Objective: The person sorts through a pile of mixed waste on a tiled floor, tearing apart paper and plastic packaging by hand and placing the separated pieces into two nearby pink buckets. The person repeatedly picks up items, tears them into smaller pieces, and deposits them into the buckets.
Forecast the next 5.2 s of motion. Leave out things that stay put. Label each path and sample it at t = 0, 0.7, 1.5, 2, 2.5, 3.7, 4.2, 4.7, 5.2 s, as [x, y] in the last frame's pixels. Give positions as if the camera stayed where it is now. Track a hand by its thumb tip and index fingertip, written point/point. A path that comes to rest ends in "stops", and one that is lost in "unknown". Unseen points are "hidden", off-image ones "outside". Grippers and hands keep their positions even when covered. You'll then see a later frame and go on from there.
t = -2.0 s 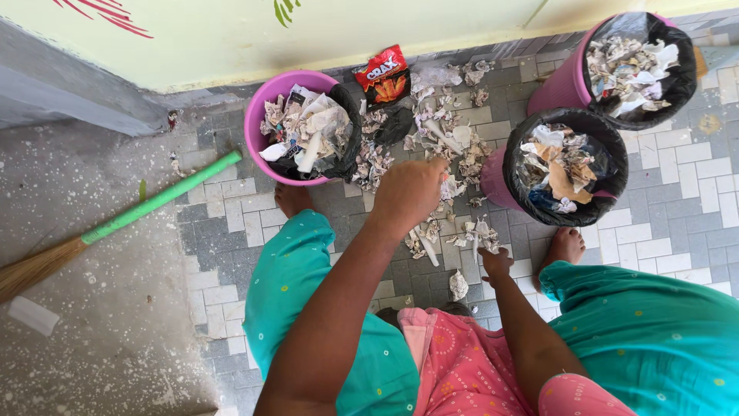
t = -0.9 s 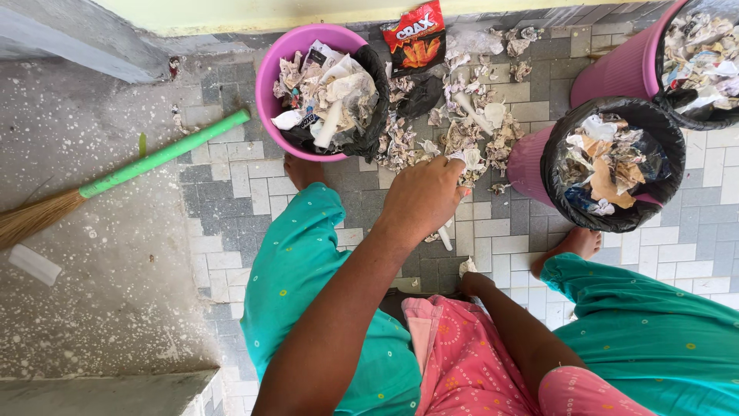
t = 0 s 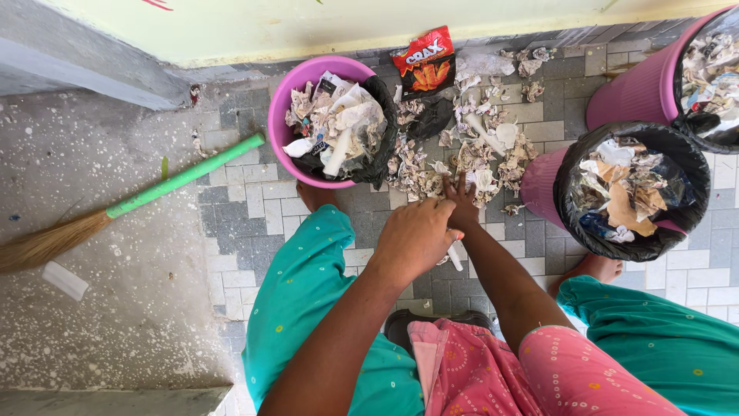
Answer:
handful of newspaper scraps: [471, 173] [481, 165] [646, 187] [615, 174] stops
handful of newspaper and white paper scraps: [491, 136] [491, 136] [491, 136] [491, 136] [491, 136] [491, 136] [491, 136] [479, 128] [463, 128]
left hand: [461, 236]/[446, 213] [482, 230]/[461, 203] [512, 252]/[497, 221] [512, 246]/[498, 219] [495, 246]/[484, 214] [481, 242]/[466, 216] [468, 247]/[452, 221] [469, 256]/[457, 225] [469, 261]/[455, 227]
right hand: [439, 213]/[437, 190] [452, 191]/[451, 180] [633, 183]/[640, 166] [639, 164]/[656, 151] [730, 233]/[720, 238] [494, 207]/[500, 196] [491, 197]/[509, 184] [496, 134]/[525, 123] [434, 152]/[468, 129]

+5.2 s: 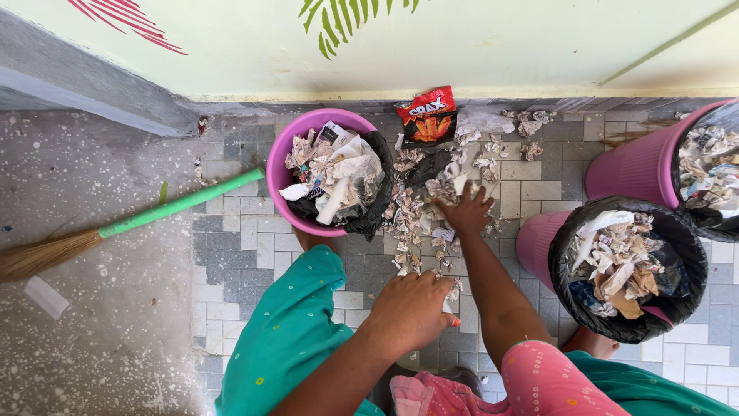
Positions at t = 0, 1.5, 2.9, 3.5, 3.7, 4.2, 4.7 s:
handful of newspaper and white paper scraps: [462, 183] [665, 282] [613, 263] [622, 250] [623, 250] [618, 260] [618, 260]
left hand: [458, 325]/[447, 286] [511, 319]/[498, 281] [514, 329]/[499, 289] [513, 327]/[503, 288] [502, 313]/[485, 281] [475, 300]/[463, 268] [463, 300]/[451, 276]
right hand: [433, 200]/[469, 180] [653, 255]/[667, 235] [595, 262]/[616, 231] [549, 273]/[557, 234] [554, 271]/[556, 236] [580, 265]/[586, 228] [538, 330]/[536, 324]

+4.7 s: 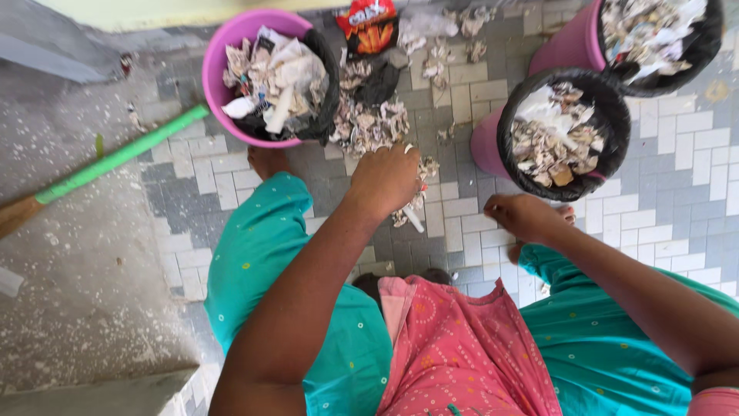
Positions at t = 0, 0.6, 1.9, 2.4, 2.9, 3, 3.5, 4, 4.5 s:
pink bucket with black liner: [557, 135] [557, 135] [557, 135] [557, 135] [557, 135] [557, 135] [557, 135] [549, 151] [540, 175]
crumpled dark plastic wrapper: [379, 81] [379, 81] [379, 81] [422, 90] [423, 124] [454, 136] [637, 148] hidden hidden
bunch of crumpled newspaper scraps: [369, 125] [369, 125] [390, 117] [401, 115] [423, 101] [455, 94] [674, 124] [639, 113] [647, 112]
left hand: [422, 186]/[409, 167] [414, 204]/[400, 180] [401, 225]/[389, 197] [408, 219]/[394, 192] [441, 171]/[420, 149] [450, 170]/[427, 145] [515, 217]/[513, 174] [492, 231]/[498, 209] [500, 235]/[486, 214]
right hand: [495, 215]/[494, 211] [441, 268]/[440, 268] [360, 170]/[357, 151] [395, 141]/[388, 125] [426, 113]/[418, 99] [453, 104]/[447, 90] [652, 93]/[665, 75] [613, 101]/[616, 91] [621, 107]/[617, 100]

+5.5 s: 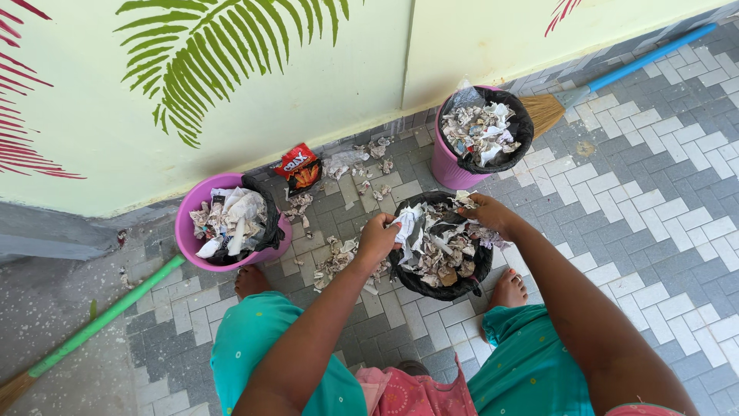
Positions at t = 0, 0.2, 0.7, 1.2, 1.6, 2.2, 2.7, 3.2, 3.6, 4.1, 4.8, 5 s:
white paper sheet: [409, 224] [406, 224] [401, 220] [402, 219] [402, 217] [402, 223] [406, 226] [406, 228] [416, 248] [405, 232] [412, 222] [422, 218]
clear plastic film: hidden hidden hidden hidden hidden hidden hidden [414, 204] [404, 218] [412, 205] [429, 180] [452, 161]
bunch of crumpled newspaper scraps: [465, 208] [457, 209] [445, 223] [445, 225] [445, 225] hidden hidden hidden hidden hidden hidden hidden
left hand: [400, 223]/[400, 223] [392, 218]/[393, 218] [387, 215]/[388, 215] [387, 214]/[388, 214] [386, 214]/[387, 213] [387, 217]/[386, 212] [390, 212]/[391, 207] [372, 194]/[375, 199] [412, 226]/[406, 219] [405, 212]/[409, 211] [416, 210]/[422, 213] [416, 214]/[424, 216]
right hand: [457, 212]/[459, 208] [451, 211]/[449, 209] [450, 217]/[449, 221] [474, 215]/[453, 185] [446, 268]/[446, 252] [459, 222]/[449, 219] [431, 208]/[442, 193] [423, 213]/[420, 215] [411, 218]/[409, 220] [419, 202]/[415, 192] [437, 172]/[435, 168] [456, 159]/[452, 153]

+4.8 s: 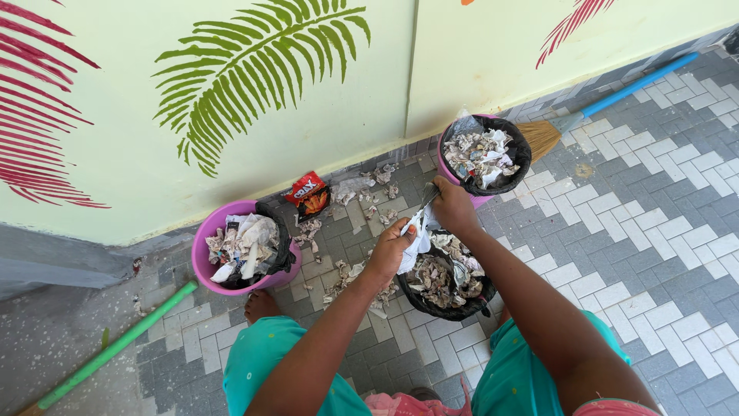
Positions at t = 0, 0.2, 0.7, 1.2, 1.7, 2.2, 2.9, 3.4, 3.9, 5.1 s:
white paper sheet: [413, 240] [423, 236] [431, 246] [375, 259] [369, 254] [375, 256] [388, 258] [389, 254] hidden hidden
clear plastic film: [428, 199] [450, 181] [493, 158] [536, 179] [467, 220] [442, 235] hidden hidden hidden hidden
left hand: [417, 228]/[423, 230] [417, 232]/[425, 234] [426, 242]/[436, 238] [367, 245]/[373, 239] [369, 236]/[375, 238] [378, 237]/[384, 240] [391, 240]/[394, 242] [386, 235]/[392, 236] [383, 235]/[380, 223] [384, 230]/[384, 228]
right hand: [436, 191]/[434, 187] [454, 178]/[450, 173] [501, 148]/[497, 148] [557, 146]/[550, 153] [468, 192]/[474, 188] [436, 238]/[450, 222] [435, 268]/[442, 228] [408, 265]/[408, 220] [432, 260]/[426, 252] [415, 291]/[415, 289]

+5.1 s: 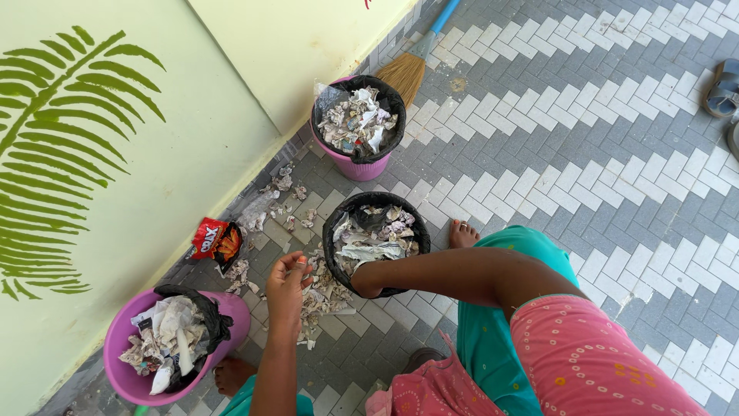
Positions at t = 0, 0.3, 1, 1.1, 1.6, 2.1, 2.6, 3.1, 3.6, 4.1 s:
red Crax snack packet: [217, 242] [217, 242] [217, 242] [217, 242] [217, 242] [217, 242] [217, 242] [242, 252] [242, 249] [248, 266]
left hand: [302, 258]/[303, 254] [304, 259]/[305, 255] [283, 257]/[286, 252] [283, 257]/[286, 252] [222, 275]/[222, 268] [184, 315]/[186, 308] [194, 330]/[191, 324] [215, 315]/[214, 310] [243, 320]/[240, 316] [288, 290]/[268, 292]
right hand: [369, 290]/[369, 287] [363, 275]/[353, 262] [375, 310]/[344, 292] [379, 300]/[350, 282] [368, 280]/[351, 262] [349, 292]/[333, 279] [267, 255]/[263, 247] [287, 265]/[282, 257] [281, 265]/[272, 256] [295, 240]/[294, 234]

